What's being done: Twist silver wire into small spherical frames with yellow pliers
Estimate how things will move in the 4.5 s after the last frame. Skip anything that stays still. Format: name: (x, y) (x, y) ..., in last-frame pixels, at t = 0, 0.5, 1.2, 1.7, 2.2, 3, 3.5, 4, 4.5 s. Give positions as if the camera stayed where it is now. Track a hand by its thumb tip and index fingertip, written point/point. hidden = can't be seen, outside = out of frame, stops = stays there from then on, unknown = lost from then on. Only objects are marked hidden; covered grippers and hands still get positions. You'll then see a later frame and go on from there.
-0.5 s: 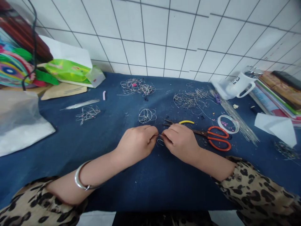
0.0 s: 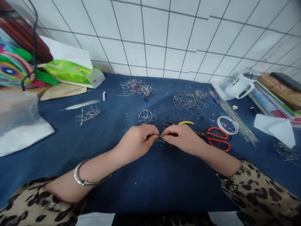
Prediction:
short silver wire piece: hidden hidden hidden hidden hidden (146, 140) (144, 136) (142, 133) (144, 133)
left hand: (155, 135)/(158, 139) (154, 136)/(158, 139) (161, 133)/(159, 134) (162, 131)/(161, 134) (164, 132)/(161, 134) (142, 137)/(139, 138) (139, 135)/(137, 137) (138, 133)/(137, 136) (141, 133)/(141, 135)
right hand: (164, 138)/(162, 140) (162, 140)/(161, 141) (163, 132)/(164, 134) (164, 131)/(165, 133) (164, 132)/(165, 133) (164, 138)/(160, 140) (164, 137)/(160, 139) (163, 138)/(159, 138) (163, 136)/(158, 136)

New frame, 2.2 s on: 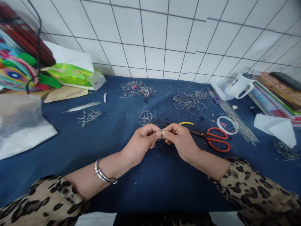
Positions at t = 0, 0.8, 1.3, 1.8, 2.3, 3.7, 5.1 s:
small bundle of bent silver wires: (161, 139) (161, 143) (160, 143) (160, 143) (159, 143) (157, 144) (160, 141)
short silver wire piece: hidden (146, 141) (144, 137) (142, 134) (144, 134) hidden hidden
left hand: (163, 133)/(161, 135) (142, 138)/(140, 139) (140, 136)/(138, 138) (138, 134)/(137, 137) (141, 134)/(142, 136) (151, 141)/(153, 144) (158, 135)/(158, 137)
right hand: (164, 133)/(165, 134) (164, 138)/(160, 141) (164, 138)/(160, 139) (163, 138)/(159, 139) (163, 137)/(158, 137) (160, 142)/(161, 143) (162, 135)/(161, 136)

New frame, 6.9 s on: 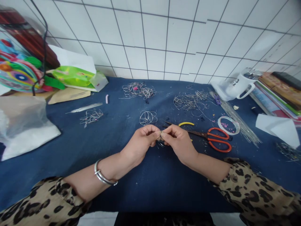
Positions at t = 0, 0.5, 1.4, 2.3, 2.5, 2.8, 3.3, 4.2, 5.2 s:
left hand: (162, 133)/(160, 136) (161, 132)/(161, 136) (144, 135)/(144, 138) (145, 137)/(141, 138) (145, 137)/(142, 139) (149, 140)/(147, 144) (153, 146)/(151, 148) (154, 140)/(152, 143) (153, 140)/(158, 142)
right hand: (163, 134)/(163, 137) (163, 133)/(164, 135) (164, 139)/(162, 142) (165, 139)/(159, 139) (165, 139)/(159, 139) (163, 138)/(156, 133) (162, 143)/(158, 142) (163, 139)/(164, 140) (163, 143)/(160, 144)

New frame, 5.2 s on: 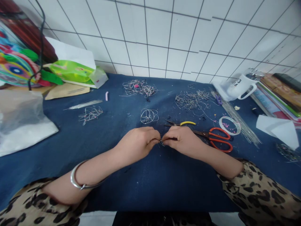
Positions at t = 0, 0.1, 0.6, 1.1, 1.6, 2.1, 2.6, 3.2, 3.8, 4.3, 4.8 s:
left hand: (155, 139)/(160, 141) (154, 139)/(159, 141) (161, 135)/(160, 138) (164, 133)/(162, 136) (165, 133)/(163, 136) (167, 133)/(163, 137) (165, 133)/(163, 137) (142, 137)/(141, 139) (148, 136)/(147, 138) (145, 136)/(143, 138) (147, 135)/(145, 137)
right hand: (165, 143)/(162, 143) (165, 143)/(163, 143) (165, 138)/(165, 138) (165, 134)/(169, 135) (166, 132)/(170, 134) (167, 132)/(170, 135) (166, 133)/(170, 134) (165, 141)/(165, 141) (164, 137)/(161, 138) stops

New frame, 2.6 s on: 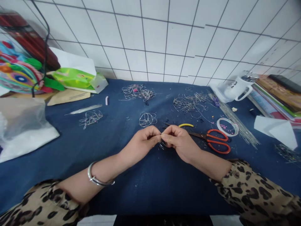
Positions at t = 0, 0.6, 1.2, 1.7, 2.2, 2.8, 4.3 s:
left hand: (162, 136)/(160, 140) (139, 140)/(139, 142) (146, 139)/(145, 141) (142, 139)/(141, 141) (145, 138)/(143, 139) (152, 141)/(156, 144) (163, 135)/(161, 138)
right hand: (163, 136)/(166, 137) (163, 144)/(162, 144) (161, 140)/(158, 140) (161, 142)/(158, 141) (161, 142)/(157, 140) (163, 142)/(159, 143) (163, 134)/(165, 135)

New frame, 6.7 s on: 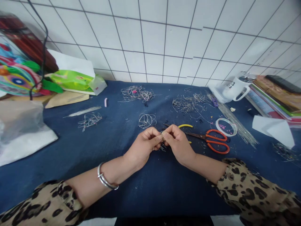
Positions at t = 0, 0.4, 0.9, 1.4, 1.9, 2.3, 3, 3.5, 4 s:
yellow-handled pliers: (181, 126) (181, 126) (181, 126) (181, 126) (177, 130) (176, 130) (174, 121) (174, 125) (175, 134)
left hand: (164, 137)/(160, 140) (161, 136)/(161, 140) (162, 136)/(159, 139) (162, 138)/(159, 140) (165, 141)/(167, 137) (164, 139)/(168, 140) (153, 126)/(155, 130) (157, 129)/(158, 133) (157, 130)/(158, 134)
right hand: (165, 133)/(166, 137) (164, 134)/(167, 137) (162, 137)/(164, 140) (163, 138)/(165, 140) (177, 127)/(174, 126) (185, 125)/(179, 125) (175, 128)/(177, 119) (179, 133)/(175, 123) (174, 140)/(175, 134)

